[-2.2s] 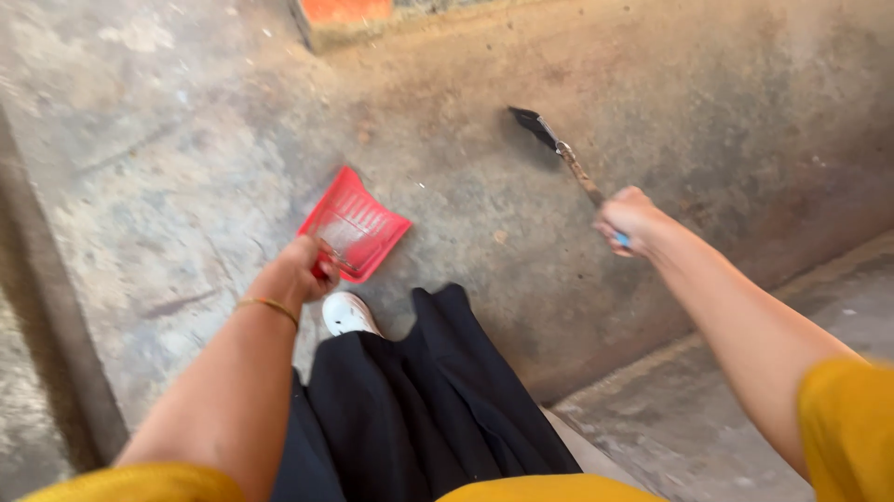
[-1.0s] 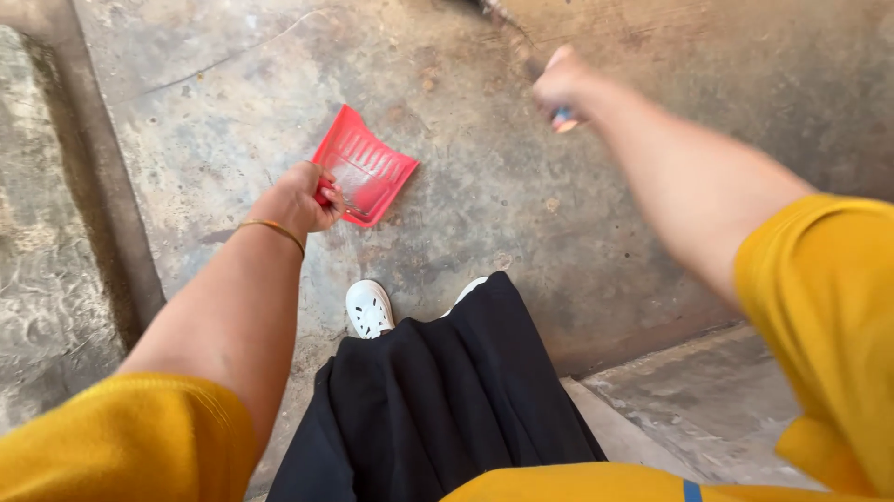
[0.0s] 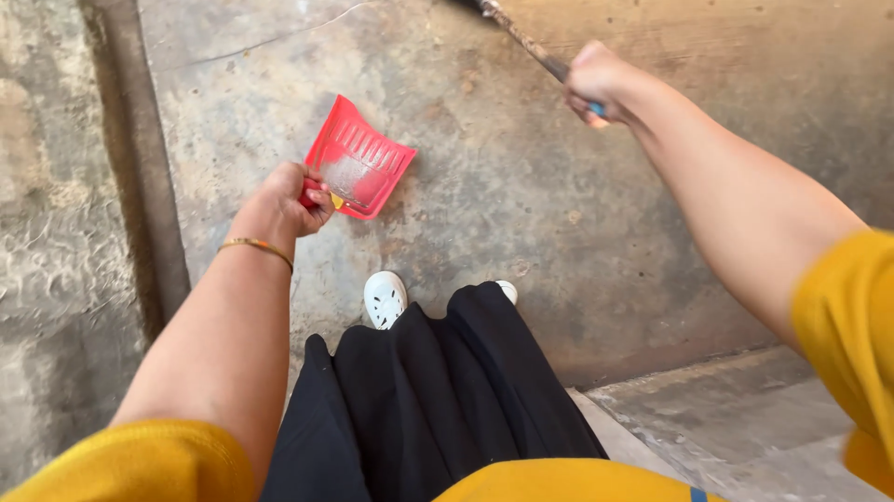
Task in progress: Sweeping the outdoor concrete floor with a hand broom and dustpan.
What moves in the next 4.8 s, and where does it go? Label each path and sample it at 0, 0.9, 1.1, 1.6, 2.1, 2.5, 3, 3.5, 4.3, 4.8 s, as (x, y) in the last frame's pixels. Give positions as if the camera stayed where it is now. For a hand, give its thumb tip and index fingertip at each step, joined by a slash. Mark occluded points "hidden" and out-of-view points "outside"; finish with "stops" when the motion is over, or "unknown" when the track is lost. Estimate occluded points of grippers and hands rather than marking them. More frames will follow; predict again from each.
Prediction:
red long-handled dustpan: (355, 163) (343, 168) (381, 163) (597, 153) (797, 128) outside outside outside outside outside
black-bristled broom with wooden handle: (514, 31) (511, 126) (594, 129) (748, 218) outside outside outside outside outside outside
left hand: (318, 176)/(311, 179) (328, 187)/(325, 190) (372, 178)/(371, 182) (567, 144)/(556, 152) (779, 106)/(766, 111) outside/(890, 93) outside outside outside outside
right hand: (569, 98)/(575, 96) (636, 229)/(623, 207) (671, 193)/(692, 205) (826, 263)/(831, 288) outside outside outside outside outside outside

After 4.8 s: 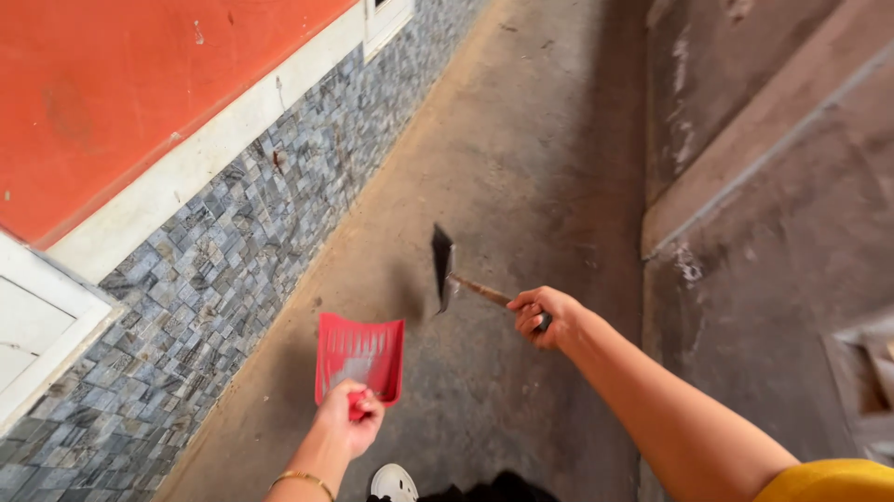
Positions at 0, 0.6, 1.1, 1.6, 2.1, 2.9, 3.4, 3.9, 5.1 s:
red long-handled dustpan: (358, 361) (412, 246) (419, 211) (425, 178) (452, 158) (466, 139) (456, 145) (453, 172) (447, 262)
black-bristled broom with wooden handle: (471, 286) (551, 184) (456, 162) (477, 114) (471, 122) (486, 101) (472, 83) (463, 122) (444, 187)
left hand: (363, 385)/(361, 390) (425, 274)/(422, 280) (441, 236)/(434, 238) (441, 197)/(439, 202) (473, 173)/(469, 176) (486, 154)/(483, 156) (474, 156)/(474, 159) (466, 182)/(466, 185) (451, 274)/(453, 280)
right hand: (509, 304)/(531, 304) (568, 186)/(579, 183) (469, 182)/(474, 176) (514, 129)/(522, 122) (499, 133)/(503, 125) (532, 120)/(528, 115) (487, 102)/(484, 100) (535, 140)/(525, 133) (506, 189)/(491, 185)

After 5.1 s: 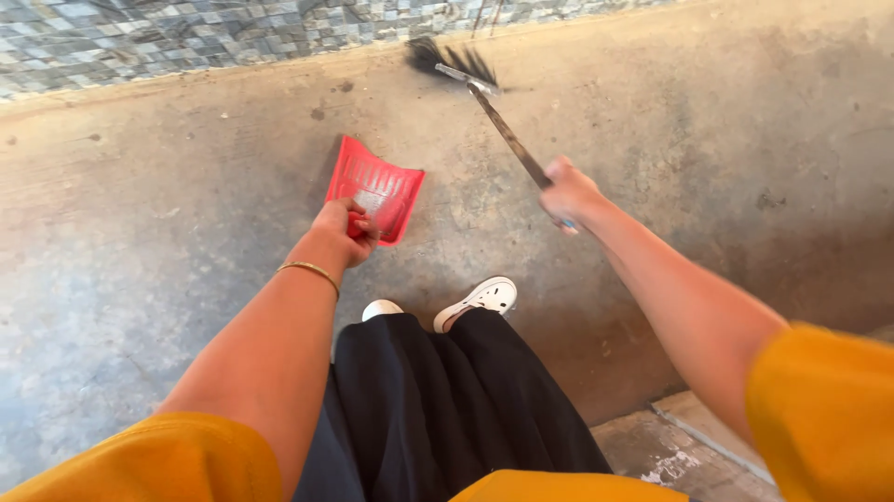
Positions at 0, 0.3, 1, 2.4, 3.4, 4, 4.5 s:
red long-handled dustpan: (374, 191) (376, 205) (361, 218) (372, 212) (363, 262) (365, 253) (352, 273)
black-bristled broom with wooden handle: (487, 109) (473, 89) (446, 147) (459, 135) (460, 210) (583, 167) (420, 307)
left hand: (362, 208)/(353, 215) (360, 219)/(354, 225) (352, 237)/(342, 243) (370, 224)/(361, 228) (344, 281)/(338, 286) (340, 264)/(328, 270) (344, 247)/(338, 247)
right hand: (550, 198)/(547, 174) (540, 183)/(537, 158) (540, 233)/(529, 206) (508, 218)/(509, 194) (581, 284)/(565, 259) (593, 225)/(603, 216) (530, 414)/(509, 375)

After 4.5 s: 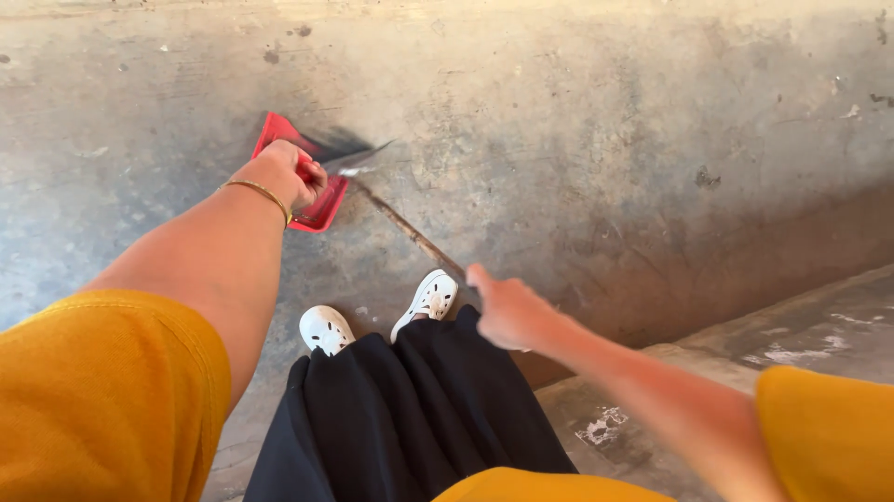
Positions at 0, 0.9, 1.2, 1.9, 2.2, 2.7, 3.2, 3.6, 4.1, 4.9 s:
red long-handled dustpan: (313, 192) (268, 230) (270, 243) (319, 224) (329, 233) (333, 236) (364, 277) (363, 282) (318, 288) (261, 294)
black-bristled broom with wooden handle: (387, 212) (379, 169) (343, 263) (564, 150) (487, 213) (450, 261) (633, 263) (441, 338) (474, 276) (339, 318)
left hand: (305, 164)/(298, 162) (242, 249)/(230, 254) (247, 246)/(232, 250) (324, 246)/(307, 252) (332, 263)/(327, 262) (346, 269)/(341, 270) (352, 309)/(344, 312) (382, 315)/(376, 313) (314, 324)/(305, 327) (261, 328)/(250, 332)
right hand: (497, 316)/(476, 283) (460, 279)/(448, 252) (493, 344)/(470, 306) (585, 200)/(595, 195) (504, 308)/(521, 275) (576, 405)/(574, 361) (643, 301)/(661, 302) (466, 472)/(476, 434) (530, 395)/(547, 359) (432, 460)/(449, 409)

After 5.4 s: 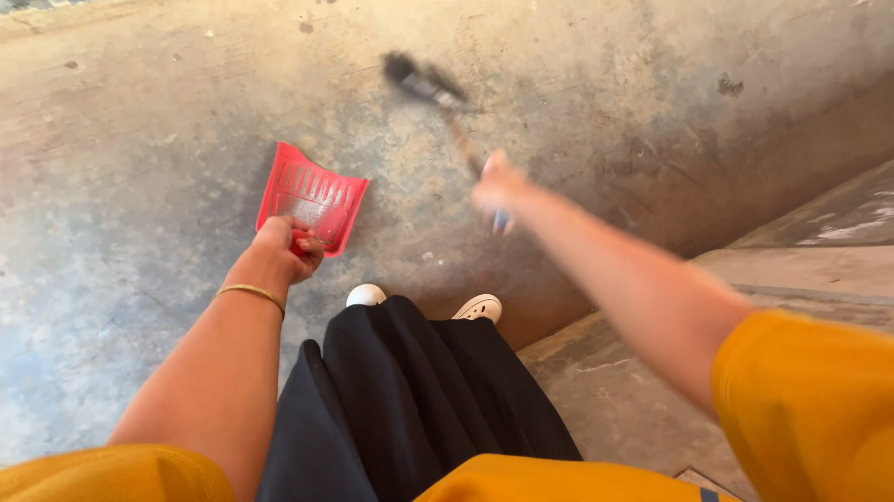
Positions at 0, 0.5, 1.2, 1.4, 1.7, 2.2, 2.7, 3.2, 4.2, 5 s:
red long-handled dustpan: (311, 201) (280, 197) (266, 156) (275, 160) (263, 163) (259, 195) (247, 227) (239, 238) (192, 298) (148, 303)
black-bristled broom with wooden handle: (451, 123) (368, 128) outside outside outside (235, 13) (267, 89) outside (212, 41) (124, 173)
left hand: (304, 226)/(300, 230) (285, 232)/(281, 233) (277, 187)/(273, 193) (284, 191)/(282, 197) (274, 197)/(272, 203) (274, 231)/(271, 240) (258, 264)/(253, 272) (223, 271)/(212, 287) (160, 339)/(152, 351) (134, 337)/(127, 349)
right hand: (483, 192)/(487, 175) (507, 209)/(499, 171) outside (400, 72)/(397, 41) (417, 17)/outside (364, 41)/(343, 20) (398, 94)/(380, 78) (392, 48)/(394, 35) (284, 67)/(289, 67) (286, 135)/(275, 113)

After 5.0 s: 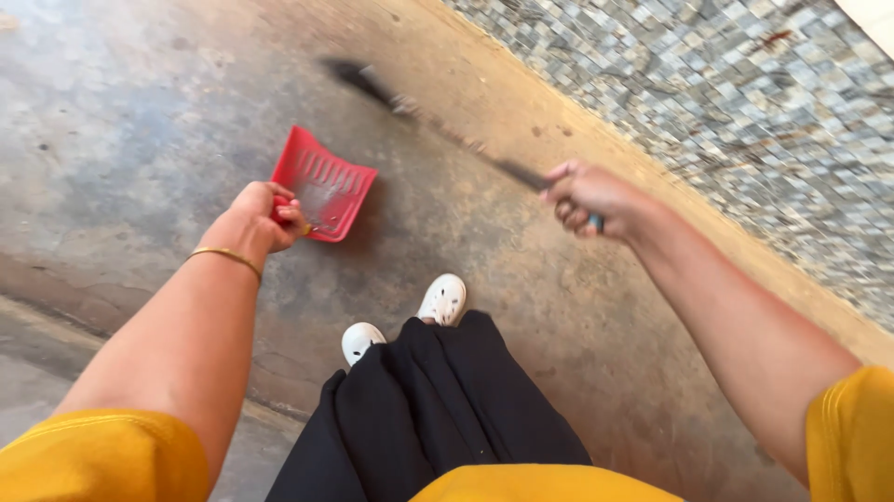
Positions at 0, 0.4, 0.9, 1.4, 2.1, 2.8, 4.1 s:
red long-handled dustpan: (323, 187) (322, 100) (318, 60) (303, 68) (221, 76) (116, 108) (25, 216)
black-bristled broom with wooden handle: (436, 127) (492, 11) outside (346, 32) (272, 16) outside outside
left hand: (291, 195)/(281, 198) (292, 117)/(280, 119) (297, 57)/(289, 53) (272, 45)/(261, 41) (209, 95)/(202, 93) (104, 122)/(89, 120) (64, 237)/(69, 243)
right hand: (542, 202)/(543, 183) (520, 59)/(524, 53) (477, 42)/(478, 40) (440, 106)/(438, 92) (376, 71)/(374, 57) (245, 6)/outside (52, 26)/(33, 16)

